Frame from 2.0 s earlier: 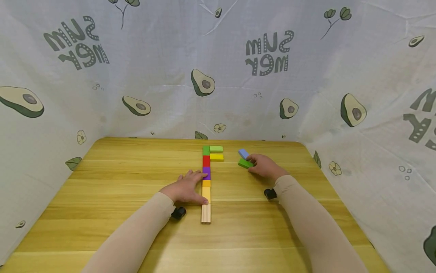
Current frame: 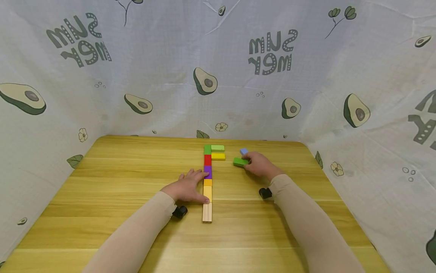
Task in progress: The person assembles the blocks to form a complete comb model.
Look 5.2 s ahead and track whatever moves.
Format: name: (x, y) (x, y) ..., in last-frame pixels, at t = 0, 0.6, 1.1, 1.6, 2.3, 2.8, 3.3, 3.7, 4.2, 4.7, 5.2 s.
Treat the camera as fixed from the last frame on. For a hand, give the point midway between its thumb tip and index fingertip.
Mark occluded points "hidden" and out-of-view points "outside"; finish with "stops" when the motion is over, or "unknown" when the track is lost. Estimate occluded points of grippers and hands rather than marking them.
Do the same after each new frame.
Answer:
green rectangular block: (241, 162) (240, 163) (240, 163) (240, 164) (240, 163) (236, 162) (233, 163) (227, 166) (220, 167) stops
right hand: (251, 163) (250, 164) (251, 164) (251, 165) (250, 163) (246, 162) (243, 164) (237, 166) (231, 167) stops

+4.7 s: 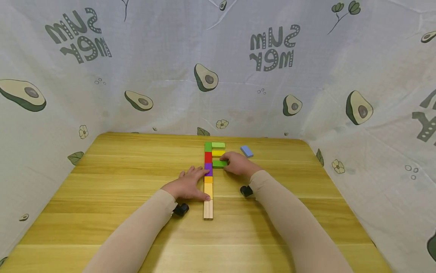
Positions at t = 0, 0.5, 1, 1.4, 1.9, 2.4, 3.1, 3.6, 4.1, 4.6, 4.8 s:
right hand: (230, 165) (230, 165) (231, 165) (231, 164) (231, 164) (231, 164) (239, 160) (250, 155) (255, 157) stops

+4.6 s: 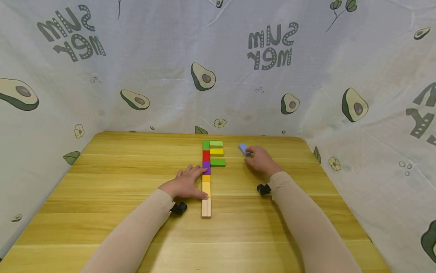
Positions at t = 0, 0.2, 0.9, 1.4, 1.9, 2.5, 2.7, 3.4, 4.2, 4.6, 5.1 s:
light blue rectangular block: (245, 149) (244, 149) (244, 149) (245, 150) (245, 150) (244, 149) (244, 149) (242, 147) (242, 146) (231, 160) (223, 173)
right hand: (253, 155) (253, 155) (254, 155) (255, 156) (255, 155) (253, 153) (253, 151) (252, 149) (252, 150) (242, 162) (235, 175)

